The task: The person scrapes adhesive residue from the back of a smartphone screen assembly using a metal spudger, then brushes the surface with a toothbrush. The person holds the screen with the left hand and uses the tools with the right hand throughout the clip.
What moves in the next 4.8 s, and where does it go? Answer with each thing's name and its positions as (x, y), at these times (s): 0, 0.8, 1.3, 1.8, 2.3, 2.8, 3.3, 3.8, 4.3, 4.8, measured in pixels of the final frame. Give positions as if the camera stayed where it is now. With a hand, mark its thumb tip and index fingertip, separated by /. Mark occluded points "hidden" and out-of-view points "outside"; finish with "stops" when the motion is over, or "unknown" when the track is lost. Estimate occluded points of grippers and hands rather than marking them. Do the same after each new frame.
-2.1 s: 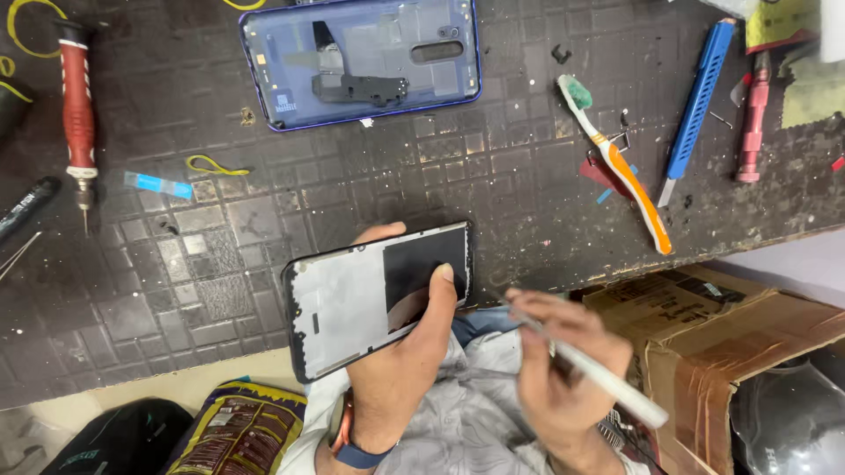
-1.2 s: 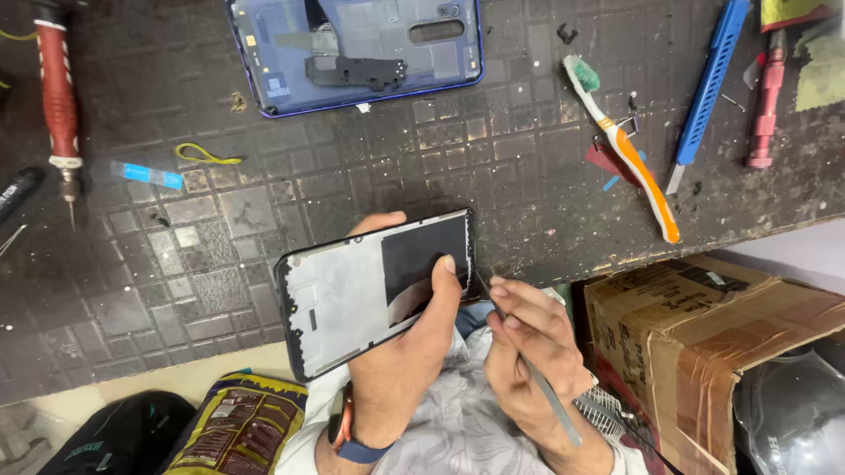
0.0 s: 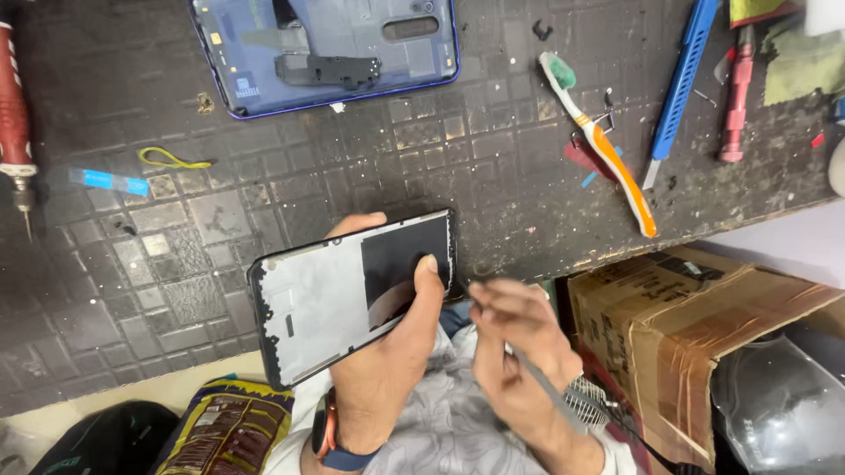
thin metal spudger: (526, 363) (534, 348) (526, 359) (542, 359) (531, 344) (532, 342) (510, 347) (513, 340) (514, 332) (516, 332)
right hand: (479, 307)/(496, 313) (481, 299)/(497, 308) (473, 291)/(492, 304) (476, 306)/(506, 317) (469, 287)/(495, 299) (470, 285)/(499, 296) (468, 274)/(485, 287) (467, 269)/(489, 285) stops

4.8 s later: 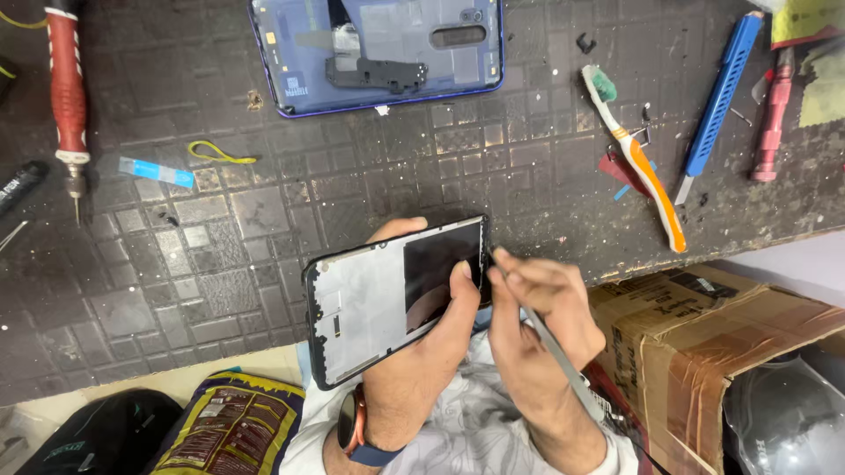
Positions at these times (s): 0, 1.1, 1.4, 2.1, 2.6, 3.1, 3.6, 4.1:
smartphone screen assembly: (397, 298) (395, 318) (385, 315) (360, 300) (388, 291) stops
thin metal spudger: (545, 336) (512, 227) (512, 217) (671, 258) (610, 302) (558, 337) (532, 348) (529, 344)
left hand: (467, 272)/(422, 225) (464, 288)/(414, 252) (461, 288)/(406, 249) (443, 292)/(383, 238) (464, 275)/(415, 224) stops
right hand: (495, 269)/(520, 285) (498, 254)/(506, 251) (514, 256)/(514, 249) (639, 262)/(634, 255) (543, 267)/(567, 261) (514, 283)/(533, 288) (493, 288)/(511, 294) (496, 286)/(509, 292)

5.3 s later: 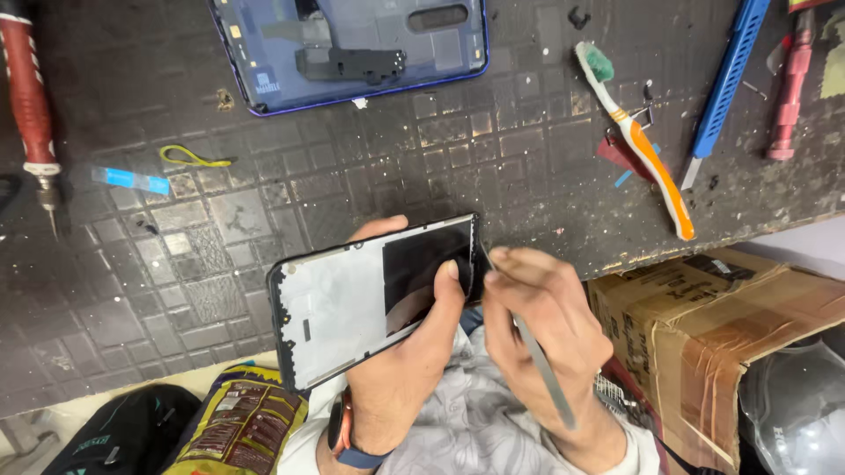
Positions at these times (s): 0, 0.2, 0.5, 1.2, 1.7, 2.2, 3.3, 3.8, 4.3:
thin metal spudger: (527, 336) (576, 350) (549, 366) (547, 357) (556, 348) (558, 349) (534, 359) (536, 363) (540, 347)
right hand: (492, 275)/(499, 277) (517, 297)/(533, 290) (502, 311)/(521, 313) (501, 303)/(526, 309) (504, 296)/(526, 300) (504, 296)/(522, 302) (498, 296)/(508, 307) (493, 296)/(505, 307) (497, 284)/(510, 296)

